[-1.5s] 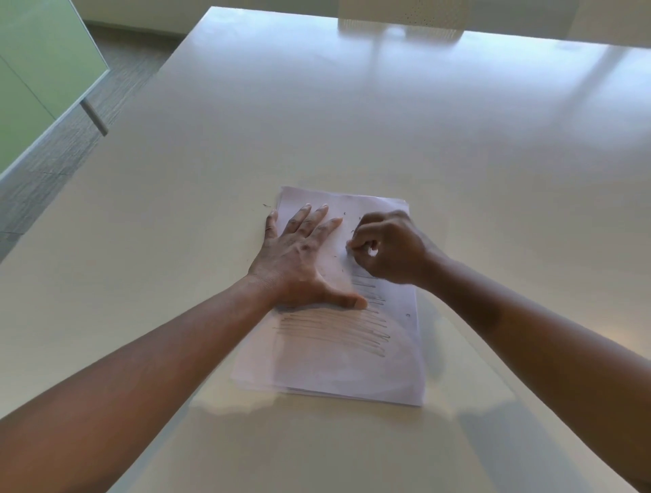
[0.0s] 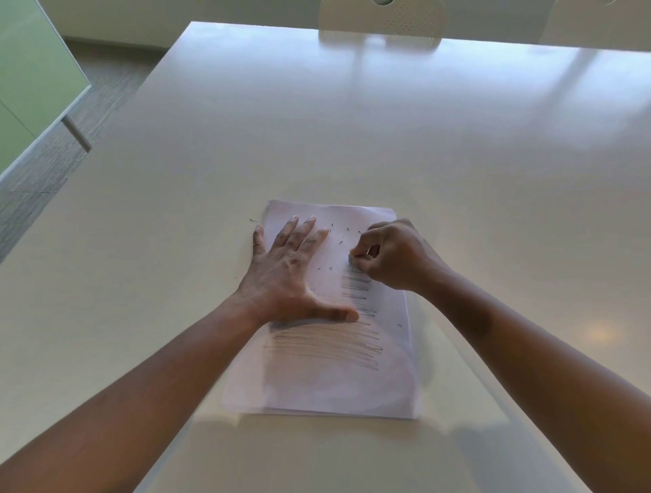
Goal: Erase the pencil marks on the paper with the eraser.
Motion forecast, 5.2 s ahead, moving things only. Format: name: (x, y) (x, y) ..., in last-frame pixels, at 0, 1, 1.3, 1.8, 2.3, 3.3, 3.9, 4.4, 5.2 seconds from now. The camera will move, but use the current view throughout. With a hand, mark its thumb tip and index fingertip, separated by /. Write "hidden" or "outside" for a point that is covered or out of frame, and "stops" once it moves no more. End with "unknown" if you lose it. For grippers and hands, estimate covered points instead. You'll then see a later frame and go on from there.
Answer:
small white eraser: (352, 261) (359, 256) (359, 260) (358, 257) (365, 255) (346, 277) (345, 256) (346, 265) (347, 255)
left hand: (356, 314)/(324, 224) (377, 315)/(344, 225) stops
right hand: (356, 255)/(354, 259) (358, 254)/(356, 247) (360, 263)/(365, 258) (356, 261)/(353, 250) (360, 257)/(346, 250) (350, 279)/(352, 283) (353, 256)/(353, 260) (354, 266)/(355, 273) (355, 256)/(354, 261)

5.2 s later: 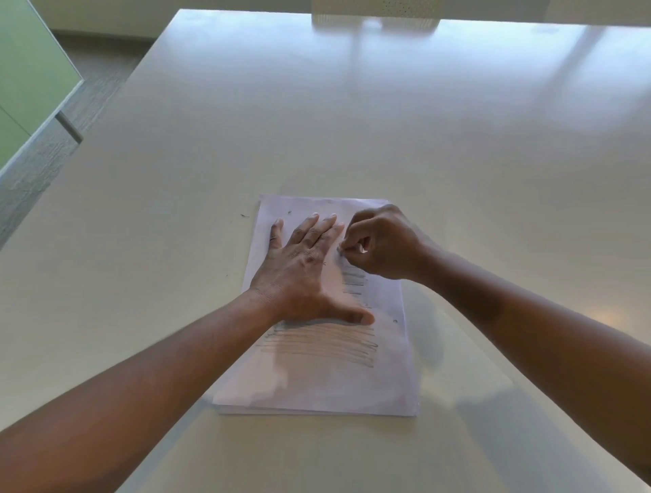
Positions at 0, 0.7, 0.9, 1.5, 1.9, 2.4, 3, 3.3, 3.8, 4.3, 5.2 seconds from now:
small white eraser: (341, 250) (342, 292) (345, 253) (347, 287) (349, 254) (343, 257) (341, 290) (352, 244) (352, 246) (352, 244) (356, 240)
right hand: (349, 251)/(348, 256) (355, 292)/(352, 295) (354, 255)/(352, 260) (356, 287)/(358, 293) (356, 256)/(357, 261) (353, 260)/(352, 266) (351, 292)/(353, 299) (356, 247)/(356, 251) (360, 249)/(359, 253) (360, 247)/(359, 252) (363, 242)/(362, 247)

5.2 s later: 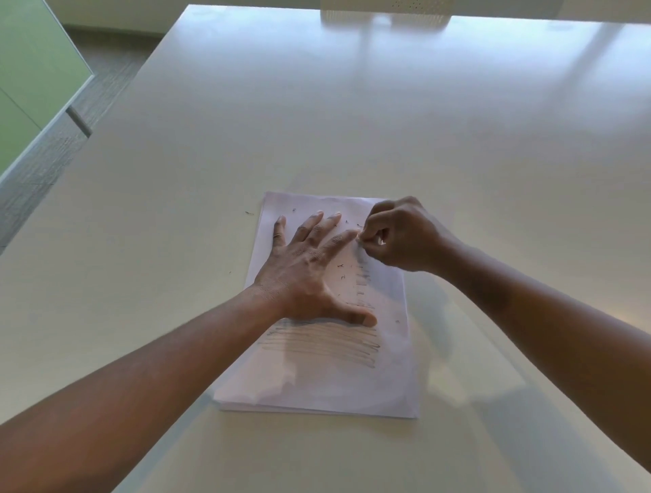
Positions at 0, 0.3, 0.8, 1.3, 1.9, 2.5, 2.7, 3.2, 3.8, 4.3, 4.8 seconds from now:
small white eraser: (360, 239) (356, 284) (357, 290) (360, 292) (359, 260) (360, 248) (365, 287) (369, 281) (365, 264) (365, 252) (370, 242)
right hand: (367, 241)/(366, 246) (364, 288)/(367, 291) (366, 292)/(370, 297) (367, 296)/(372, 300) (365, 265)/(368, 269) (365, 250)/(368, 254) (370, 288)/(375, 292) (374, 279)/(376, 286) (373, 264)/(372, 270) (374, 254)/(370, 258) (378, 245)/(372, 246)

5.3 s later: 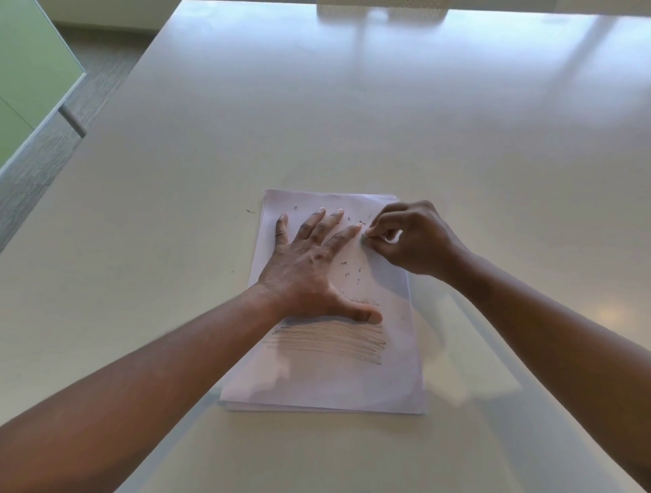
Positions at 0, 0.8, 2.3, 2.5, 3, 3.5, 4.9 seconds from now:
small white eraser: (364, 238) (347, 258) (348, 254) (335, 257) (346, 254) (346, 251) hidden
left hand: (378, 314)/(357, 219) (378, 313)/(344, 213) (378, 313)/(343, 213) (378, 313)/(344, 211) (378, 312)/(343, 212) (376, 309)/(344, 212) (325, 341)/(284, 248)
right hand: (367, 239)/(369, 240) (354, 259)/(352, 260) (353, 253)/(353, 253) (342, 258)/(340, 258) (353, 255)/(351, 255) (353, 248)/(347, 248) (361, 241)/(350, 242)

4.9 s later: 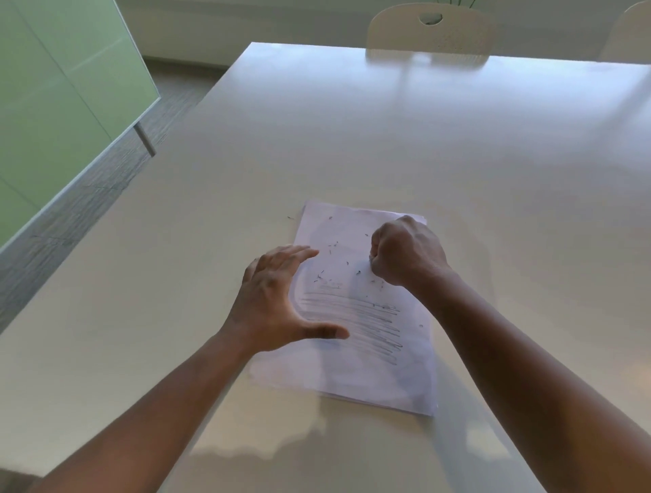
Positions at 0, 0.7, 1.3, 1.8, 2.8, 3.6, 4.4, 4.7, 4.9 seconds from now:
small white eraser: hidden (314, 280) (300, 299) (289, 322) (309, 273) (288, 330) (302, 297) (304, 291) (302, 297)
left hand: (347, 332)/(318, 251) (333, 357)/(302, 253) (332, 356)/(303, 252) (332, 357)/(302, 252) (324, 365)/(305, 259) (319, 369)/(302, 262) stops
right hand: (388, 252)/(377, 253) (315, 276)/(316, 279) (310, 301)/(304, 305) (297, 326)/(293, 330) (314, 273)/(314, 277) (296, 330)/(294, 336) (310, 298)/(306, 304) stops

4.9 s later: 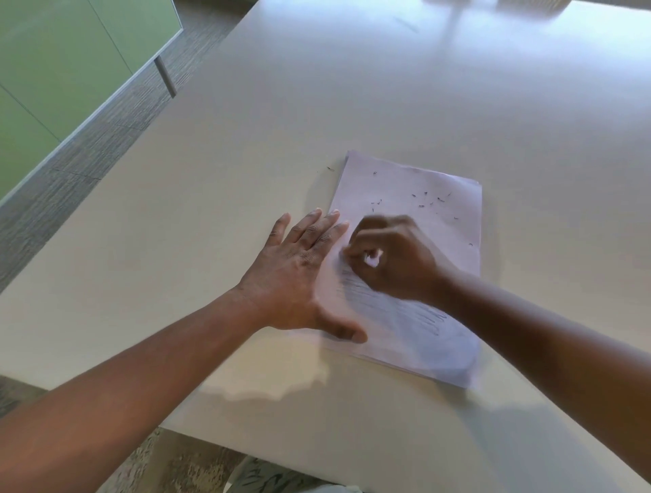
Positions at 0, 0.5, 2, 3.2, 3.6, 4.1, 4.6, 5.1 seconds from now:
small white eraser: (344, 254) (345, 242) (353, 244) (334, 295) (355, 245) (357, 245) (345, 254) (360, 248)
right hand: (351, 255)/(351, 263) (351, 243)/(351, 252) (358, 244)/(358, 253) (344, 298)/(343, 304) (360, 245)/(361, 252) (363, 246)/(362, 253) (355, 255)/(355, 264) (366, 248)/(365, 256)

